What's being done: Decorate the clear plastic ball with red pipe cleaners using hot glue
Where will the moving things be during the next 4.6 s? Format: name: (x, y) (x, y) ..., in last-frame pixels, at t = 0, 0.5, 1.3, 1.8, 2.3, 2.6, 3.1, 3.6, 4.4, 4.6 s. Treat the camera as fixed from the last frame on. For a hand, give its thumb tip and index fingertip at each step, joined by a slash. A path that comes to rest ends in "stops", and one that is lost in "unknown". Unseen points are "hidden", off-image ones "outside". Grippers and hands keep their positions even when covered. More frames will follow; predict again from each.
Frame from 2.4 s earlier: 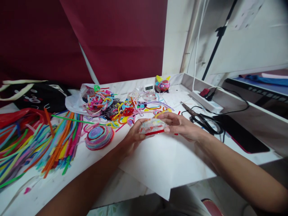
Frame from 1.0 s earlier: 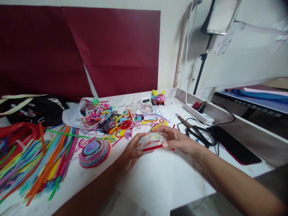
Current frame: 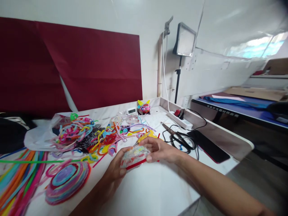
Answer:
left hand: (126, 167)/(133, 149) (126, 169)/(133, 149) (126, 171)/(133, 150) (125, 171)/(133, 149) (126, 173)/(133, 148) (127, 171)/(133, 148) (127, 171)/(134, 148) (129, 178)/(136, 149) (131, 178)/(138, 151) (132, 176)/(137, 151)

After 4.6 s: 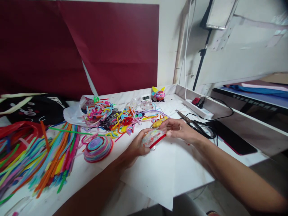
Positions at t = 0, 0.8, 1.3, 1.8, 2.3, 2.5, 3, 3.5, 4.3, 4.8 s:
clear plastic ball with red pipe cleaner attached: (154, 139) (153, 140) (153, 143) (155, 147) (154, 151) (154, 152) (154, 153) (155, 153) (155, 150) (147, 139)
left hand: (151, 149)/(154, 131) (153, 152)/(153, 128) (156, 156)/(155, 129) (158, 165)/(156, 130) (159, 171)/(159, 132) (160, 174)/(161, 134) (160, 176)/(163, 138) (160, 172)/(163, 139) (162, 168)/(163, 137) (151, 151)/(149, 125)
right hand: (166, 136)/(161, 129) (165, 134)/(163, 131) (166, 134)/(164, 132) (165, 135)/(163, 134) (164, 138)/(163, 136) (164, 139)/(162, 136) (163, 139)/(162, 137) (165, 139)/(163, 136) (166, 137)/(163, 134) (193, 123)/(193, 124)

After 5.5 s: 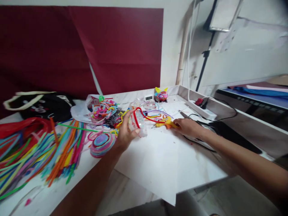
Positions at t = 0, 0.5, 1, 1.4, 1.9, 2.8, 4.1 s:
clear plastic ball with red pipe cleaner attached: (137, 122) (135, 122) (128, 120) (125, 120) (125, 120) (134, 122) (144, 131)
yellow hot glue gun: (166, 122) (163, 123) (165, 109) (168, 96) (163, 116) (172, 105) (152, 116)
left hand: (139, 129)/(133, 110) (136, 127)/(130, 111) (126, 121)/(119, 110) (122, 119)/(114, 110) (121, 119)/(112, 109) (134, 124)/(127, 112) (149, 139)/(143, 118)
right hand: (174, 128)/(173, 126) (171, 126)/(171, 123) (175, 110)/(174, 112) (179, 100)/(177, 100) (180, 119)/(176, 114) (195, 112)/(192, 102) (150, 133)/(153, 130)

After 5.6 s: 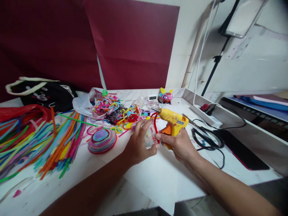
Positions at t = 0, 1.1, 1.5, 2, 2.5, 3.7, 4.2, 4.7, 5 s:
clear plastic ball with red pipe cleaner attached: (151, 136) (150, 133) (149, 134) (146, 131) (147, 131) (150, 132) (149, 131) (149, 133) (148, 134)
yellow hot glue gun: (173, 119) (172, 118) (172, 119) (178, 116) (174, 121) (171, 121) (169, 120) (170, 123) (168, 123)
left hand: (153, 144)/(152, 121) (155, 144)/(157, 126) (155, 143)/(156, 126) (150, 135)/(146, 119) (150, 133)/(145, 118) (154, 135)/(149, 119) (153, 135)/(148, 119) (151, 131)/(148, 121) (151, 131)/(149, 122)
right hand: (155, 137)/(162, 135) (156, 135)/(162, 135) (155, 135)/(161, 135) (166, 130)/(165, 131) (160, 136)/(158, 133) (156, 135)/(161, 136) (159, 134)/(161, 134) (159, 136)/(164, 139) (155, 137)/(160, 138)

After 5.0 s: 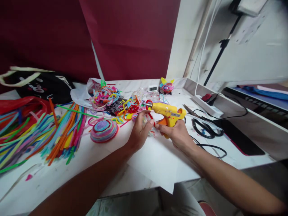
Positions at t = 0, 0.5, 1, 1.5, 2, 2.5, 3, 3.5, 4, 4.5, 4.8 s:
clear plastic ball with red pipe cleaner attached: (148, 123) (149, 123) (148, 124) (148, 120) (150, 120) (154, 124) (157, 126) (158, 128) stops
yellow hot glue gun: (169, 112) (172, 112) (175, 112) (190, 115) (204, 124) (218, 137) (216, 142) (215, 144) (215, 146) (215, 146) (215, 143)
left hand: (152, 120)/(150, 112) (152, 120)/(150, 112) (153, 121)/(150, 112) (152, 121)/(148, 107) (157, 129)/(151, 108) (158, 132)/(158, 113) (162, 139)/(164, 118) (163, 142)/(166, 120) stops
right hand: (156, 126)/(161, 126) (159, 126)/(162, 126) (160, 125)/(161, 125) (179, 124)/(175, 122) (191, 134)/(188, 129) (205, 141)/(203, 132) (203, 146)/(200, 136) (203, 148)/(199, 140) (203, 150)/(201, 143) (205, 150)/(202, 142) (205, 148)/(203, 140)

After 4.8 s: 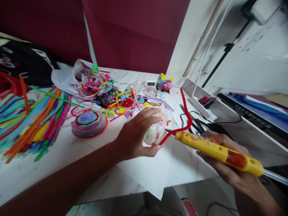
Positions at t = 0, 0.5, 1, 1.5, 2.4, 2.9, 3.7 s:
yellow hot glue gun: (215, 151) (214, 156) (212, 158) (214, 151) (212, 160) (211, 160) (212, 155)
right hand: (204, 155)/(201, 146) (206, 161)/(202, 151) (205, 161)/(201, 151) (204, 154)/(202, 146) (206, 166)/(200, 154) (204, 164)/(199, 152) (207, 161)/(201, 148)

